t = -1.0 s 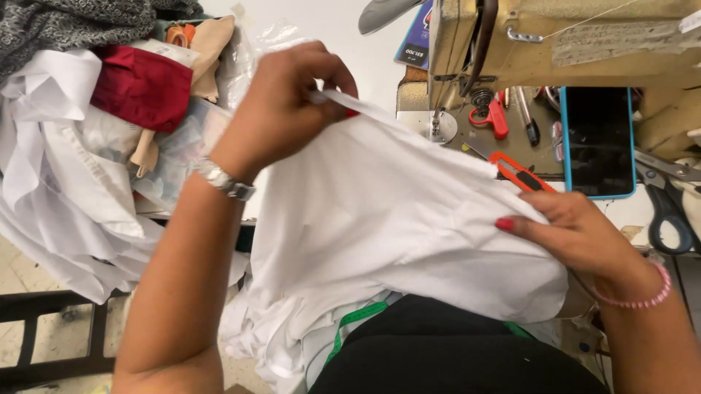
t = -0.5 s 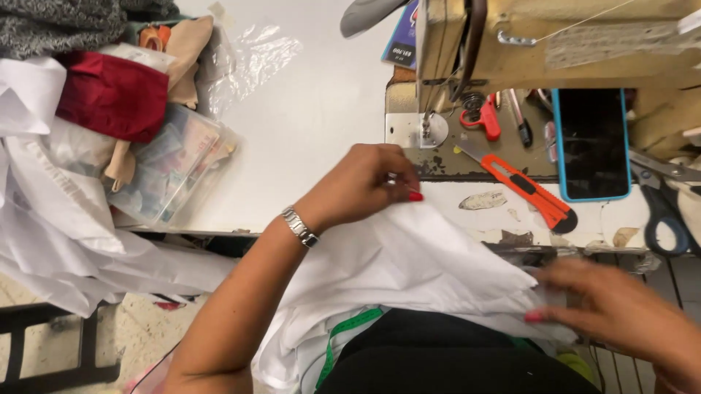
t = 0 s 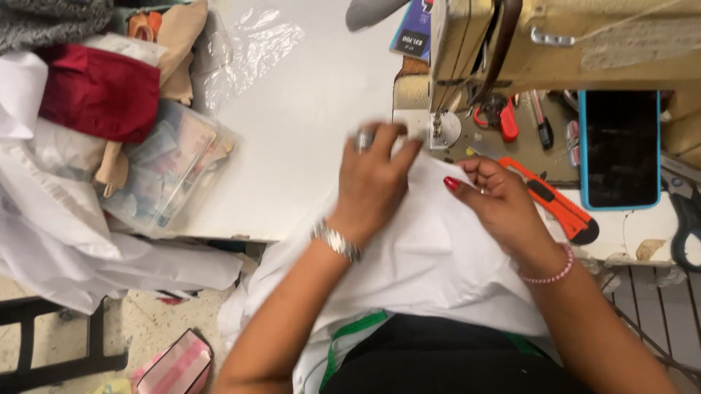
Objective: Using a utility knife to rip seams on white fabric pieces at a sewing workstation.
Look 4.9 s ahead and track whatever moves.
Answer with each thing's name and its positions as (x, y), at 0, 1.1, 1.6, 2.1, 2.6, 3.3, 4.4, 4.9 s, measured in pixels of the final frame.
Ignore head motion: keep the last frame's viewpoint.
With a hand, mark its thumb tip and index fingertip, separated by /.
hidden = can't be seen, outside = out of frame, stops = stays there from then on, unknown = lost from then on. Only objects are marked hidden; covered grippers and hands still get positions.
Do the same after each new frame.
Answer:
white fabric garment: (422, 257) (436, 269) (450, 271) (441, 266) (421, 263) (419, 267) (419, 273) (415, 274)
orange utility knife: (544, 197) (544, 197) (544, 197) (537, 207) (484, 209) (477, 222) (476, 222) (474, 217)
left hand: (412, 146)/(416, 152) (430, 204)/(416, 215) (463, 218)/(458, 220) (443, 205)/(443, 201) (438, 208)/(441, 205) (438, 216)/(439, 213) (441, 228)/(437, 226) (441, 240)/(434, 238)
right hand: (451, 182)/(452, 171) (476, 222)/(470, 213) (470, 213)/(465, 196) (510, 196)/(493, 170) (471, 220)/(455, 179) (467, 226)/(445, 197) (464, 229)/(445, 200) (475, 234)/(448, 201)

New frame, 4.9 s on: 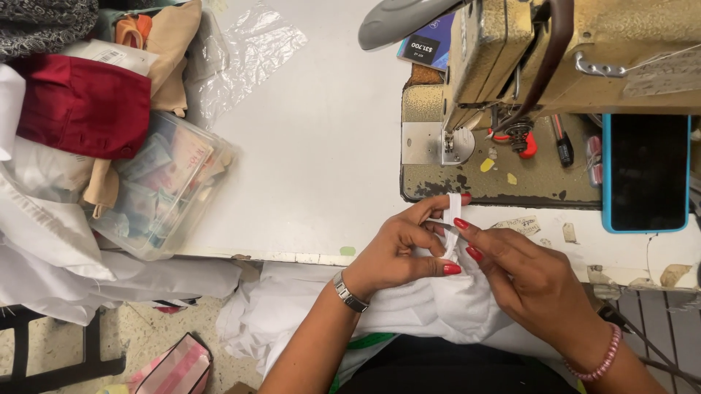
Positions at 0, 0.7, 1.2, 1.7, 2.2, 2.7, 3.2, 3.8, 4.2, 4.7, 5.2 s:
white fabric garment: (427, 306) (437, 313) (455, 302) (437, 303) (460, 325) (436, 303) (428, 298) stops
orange utility knife: (495, 252) (516, 241) (518, 245) (518, 249) (522, 244) (508, 264) (493, 262) (497, 263) (492, 260) stops
left hand: (456, 270)/(448, 267) (427, 273)/(418, 254) (462, 221)/(445, 220) (440, 231)/(440, 236) (484, 275)/(484, 276) (457, 239)/(458, 235) (452, 240)/(453, 236) (450, 244)/(450, 243) (453, 247)/(451, 247) (453, 255)/(449, 255) (452, 254)/(448, 253)
right hand: (491, 261)/(464, 229) (479, 248)/(476, 239) (482, 233)/(478, 220) (481, 247)/(474, 234) (491, 240)/(495, 222) (479, 252)/(470, 216) (476, 254)/(457, 222) stops

